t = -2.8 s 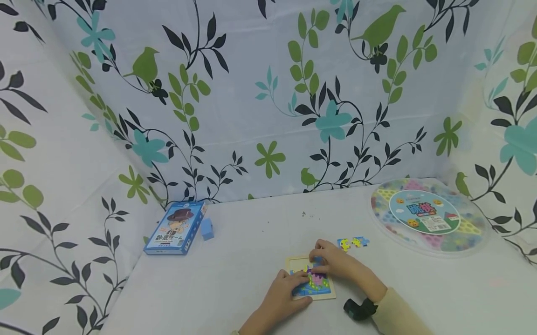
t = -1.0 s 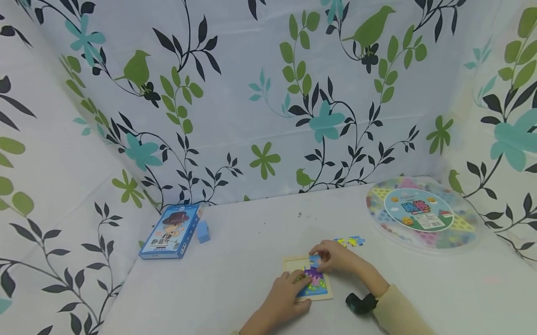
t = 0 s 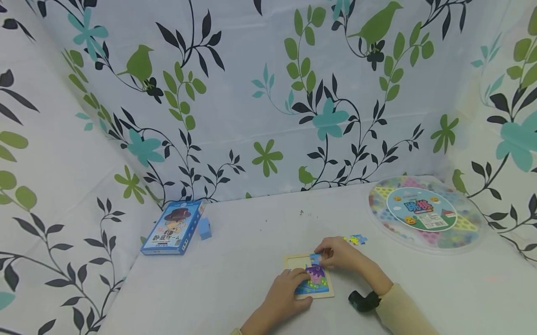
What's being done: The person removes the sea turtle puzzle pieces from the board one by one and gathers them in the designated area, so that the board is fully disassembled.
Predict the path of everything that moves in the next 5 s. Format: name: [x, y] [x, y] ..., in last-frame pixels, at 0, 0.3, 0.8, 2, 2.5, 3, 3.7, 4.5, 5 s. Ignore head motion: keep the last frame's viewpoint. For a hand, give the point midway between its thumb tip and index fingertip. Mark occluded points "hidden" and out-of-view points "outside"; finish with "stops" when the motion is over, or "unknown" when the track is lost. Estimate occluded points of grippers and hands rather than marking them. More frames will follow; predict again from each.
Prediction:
light blue corner puzzle piece: [315, 258] [314, 258] [315, 256] [357, 239] [374, 238] stops
right hand: [313, 258] [311, 256] [311, 256] [353, 236] [371, 235] [373, 235] [371, 238] stops

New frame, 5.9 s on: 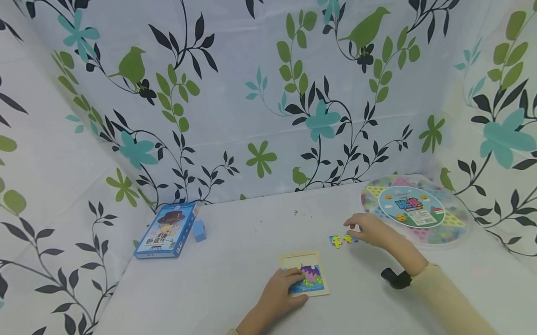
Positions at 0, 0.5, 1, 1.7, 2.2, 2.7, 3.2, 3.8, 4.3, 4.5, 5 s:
left hand: [303, 285] [302, 285] [294, 287] [290, 292] stops
right hand: [341, 230] [323, 235] [307, 241] [288, 256] [287, 269] stops

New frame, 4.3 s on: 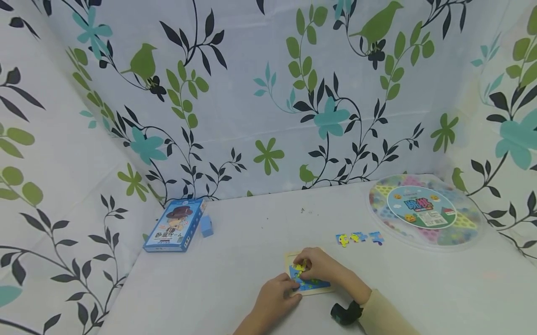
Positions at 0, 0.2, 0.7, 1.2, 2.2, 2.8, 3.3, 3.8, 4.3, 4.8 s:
blue and yellow edge puzzle piece: [297, 270] [297, 270] [297, 269] [299, 268] [328, 262] [347, 259] stops
right hand: [292, 270] [292, 269] [293, 268] [294, 266] [327, 262] [345, 258] [347, 259] [347, 259] [345, 256] [336, 250]

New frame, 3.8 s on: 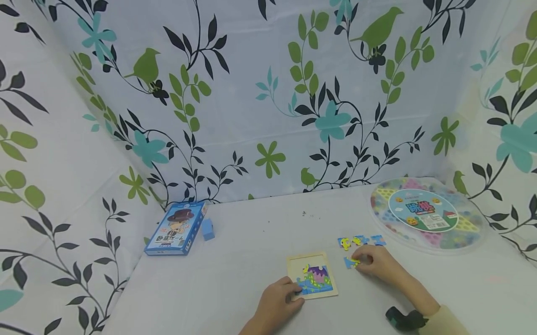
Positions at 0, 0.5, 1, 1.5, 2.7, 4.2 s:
right hand: [349, 263] [347, 260] [338, 254] [322, 252] [304, 269] [304, 270]

